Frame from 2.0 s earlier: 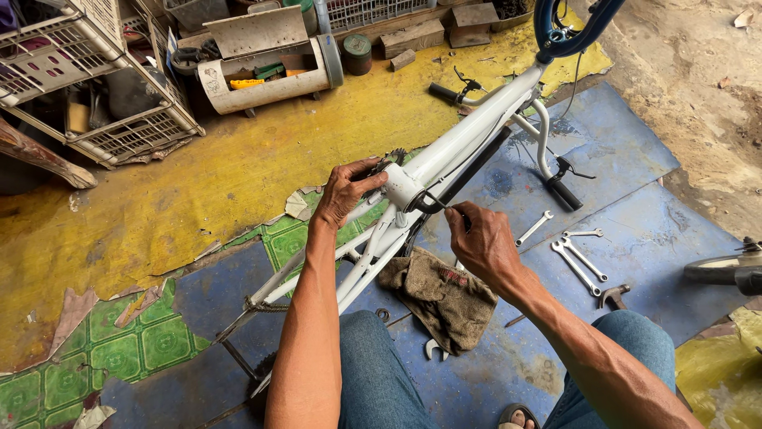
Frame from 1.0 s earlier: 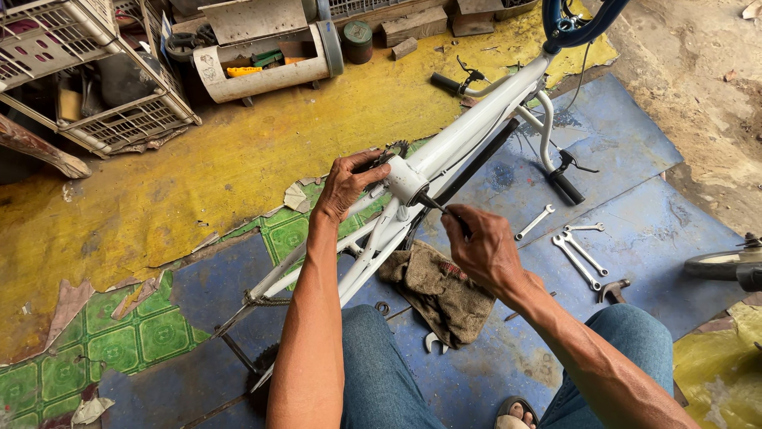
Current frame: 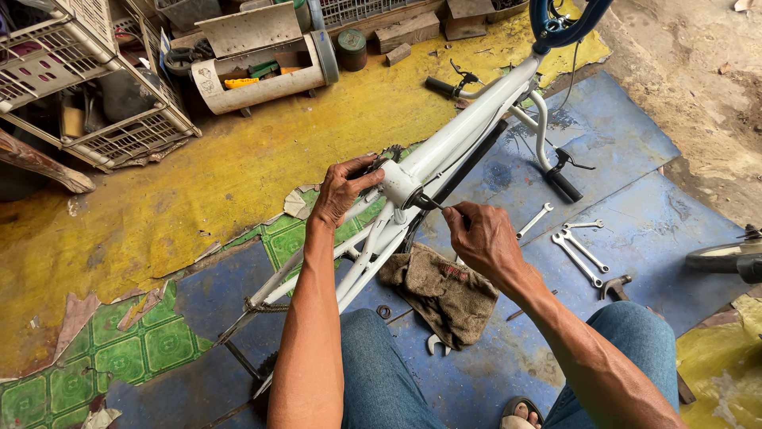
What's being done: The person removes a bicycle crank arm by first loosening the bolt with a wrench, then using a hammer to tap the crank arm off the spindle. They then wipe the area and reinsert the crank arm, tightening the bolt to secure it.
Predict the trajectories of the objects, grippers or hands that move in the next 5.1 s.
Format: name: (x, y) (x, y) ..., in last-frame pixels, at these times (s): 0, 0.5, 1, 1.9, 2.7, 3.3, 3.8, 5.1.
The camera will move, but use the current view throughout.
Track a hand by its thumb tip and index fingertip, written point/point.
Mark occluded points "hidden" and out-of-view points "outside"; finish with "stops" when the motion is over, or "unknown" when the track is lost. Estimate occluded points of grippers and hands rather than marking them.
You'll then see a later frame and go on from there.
thin metal punch: (433, 203) (423, 215) (423, 215) (433, 206) (436, 204) (435, 199) (419, 217) (437, 197)
right hand: (450, 208)/(450, 217) (438, 219)/(440, 232) (437, 221)/(440, 236) (445, 216)/(444, 215) (452, 217)/(452, 223) (449, 209)/(446, 211) (429, 234)/(429, 223) (449, 198)/(457, 224)

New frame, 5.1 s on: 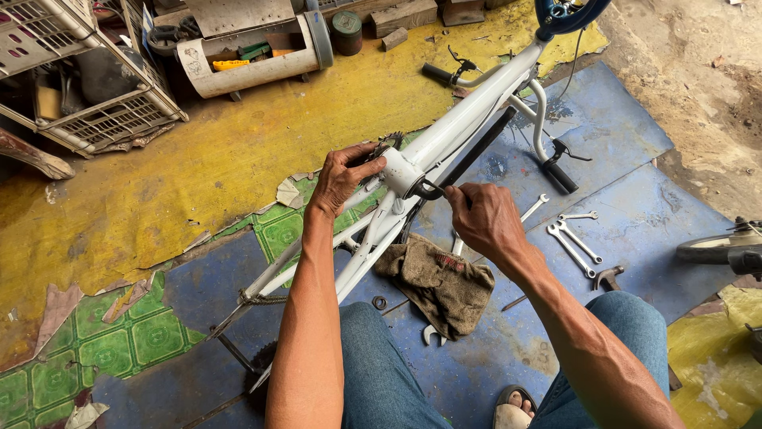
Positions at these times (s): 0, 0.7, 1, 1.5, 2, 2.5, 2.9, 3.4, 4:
thin metal punch: (437, 187) (421, 207) (429, 207) (432, 188) (434, 192) (420, 208) (436, 202) (433, 188) (436, 190)
right hand: (449, 188)/(456, 215) (436, 224)/(432, 210) (441, 222)/(440, 215) (445, 190)/(459, 217) (449, 203)/(447, 208) (429, 227)/(429, 214) (443, 219)/(444, 219) (444, 203)/(444, 196) (444, 210)/(449, 205)

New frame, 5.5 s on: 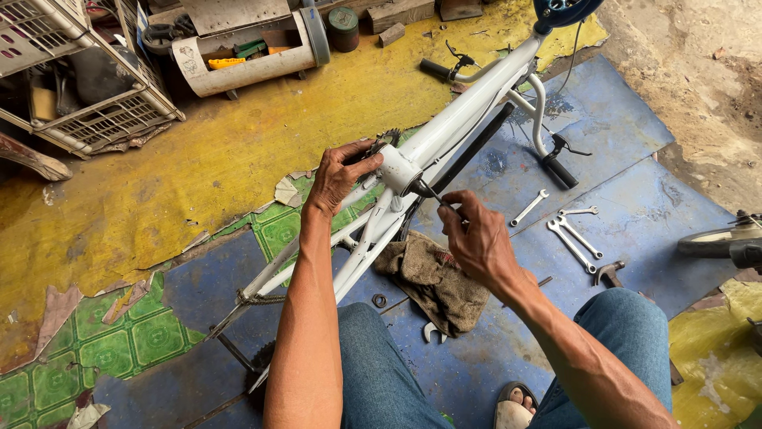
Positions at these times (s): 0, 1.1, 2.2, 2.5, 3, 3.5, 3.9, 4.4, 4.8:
thin metal punch: (435, 195) (420, 204) (433, 190) (433, 189) (418, 205) (434, 196) (430, 189) (432, 186) (428, 194)
right hand: (446, 209)/(447, 204) (430, 224)/(434, 223) (445, 201)/(449, 207) (446, 202)/(448, 206) (428, 227)/(428, 220) (444, 215)/(452, 214) (443, 198)/(444, 210) (445, 192)/(447, 202) (438, 208)/(442, 213)

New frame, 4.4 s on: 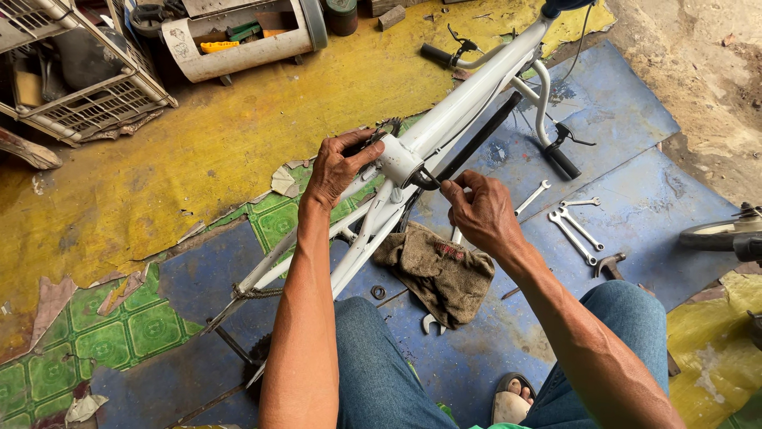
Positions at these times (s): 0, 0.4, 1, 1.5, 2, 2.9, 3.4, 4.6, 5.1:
thin metal punch: (433, 178) (429, 185) (415, 196) (436, 181) (440, 189) (430, 178) (424, 176) stops
left hand: (381, 149)/(380, 138) (383, 148)/(379, 137) (379, 148)/(376, 136) (344, 121)/(361, 120) (332, 120)/(338, 138) (340, 178)/(329, 177) (323, 149)/(320, 139) (317, 118)/(333, 131) (327, 107)/(334, 129)
right hand: (446, 184)/(448, 193) (439, 200)/(443, 205) (428, 222)/(427, 209) (454, 195)/(454, 203) (457, 204)/(456, 210) (447, 186)/(449, 191) (439, 175)/(440, 182) (439, 192)/(441, 191) (441, 191)/(444, 196)

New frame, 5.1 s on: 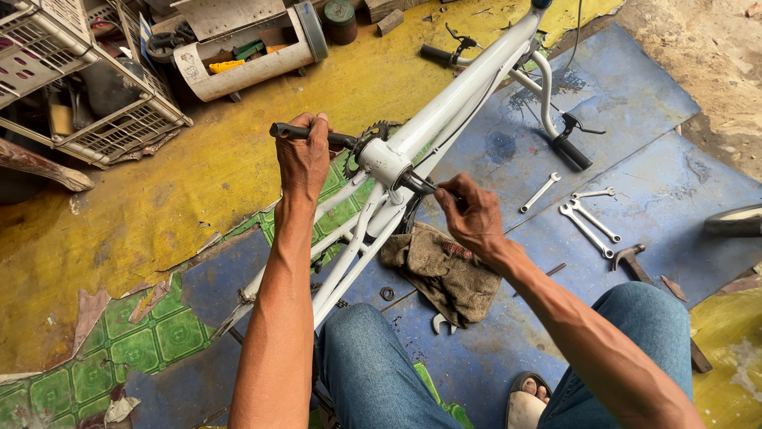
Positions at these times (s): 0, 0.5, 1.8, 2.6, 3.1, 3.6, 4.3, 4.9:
black one-piece crank with chainring: (410, 181) (409, 180) (413, 183) (374, 138) (409, 186) stops
thin metal punch: (425, 182) (441, 171) (465, 246) hidden hidden hidden (337, 204) (387, 150)
claw hammer with dark handle: (643, 276) (643, 276) (643, 276) (643, 276) (643, 276) (643, 276) (643, 276) (639, 296)
dirty brown rag: (445, 272) (445, 272) (445, 272) (458, 276) (456, 290) (466, 288) (461, 281) (461, 281)
left hand: (323, 116)/(332, 137) (350, 87)/(338, 122) (358, 105)/(348, 91) (423, 189)/(419, 164) (450, 255)/(448, 231) (453, 258)/(461, 245) (353, 193)/(357, 176) (418, 135)/(410, 118)
right hand: (440, 190)/(444, 195) (460, 184)/(463, 181) (465, 248)/(474, 259) (423, 289)/(425, 291) (435, 210)/(427, 220) (442, 294)/(434, 268) (606, 282)/(630, 270) (610, 288)/(639, 286)

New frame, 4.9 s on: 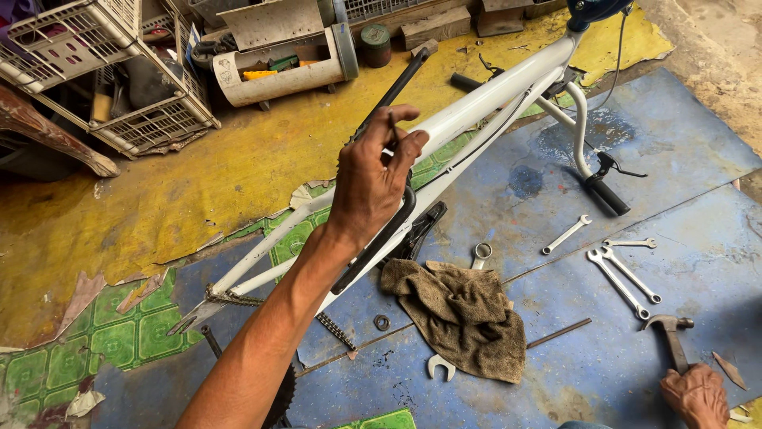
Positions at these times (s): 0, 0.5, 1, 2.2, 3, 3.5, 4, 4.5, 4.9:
thin metal punch: (388, 151) (445, 121) (480, 154) (483, 187) (487, 183) (487, 178) (484, 176) stops
claw hammer with dark handle: (680, 361) (653, 334) (620, 280) (544, 266) (524, 250) (520, 246) (519, 245) (523, 239) (530, 228)
left hand: (422, 137)/(417, 121) (467, 135)/(463, 122) (482, 171)/(480, 161) (472, 188)/(474, 187) (472, 186)/(477, 183) (469, 179)/(483, 162) (466, 180)/(480, 160) stops
right hand: (646, 356)/(683, 360) (639, 337)/(654, 332) (598, 278)/(606, 259) (550, 260)/(539, 238) (531, 254)/(525, 227) (530, 248)/(529, 221) (524, 249)/(523, 222) (523, 245)/(526, 214) (526, 241)/(531, 210)

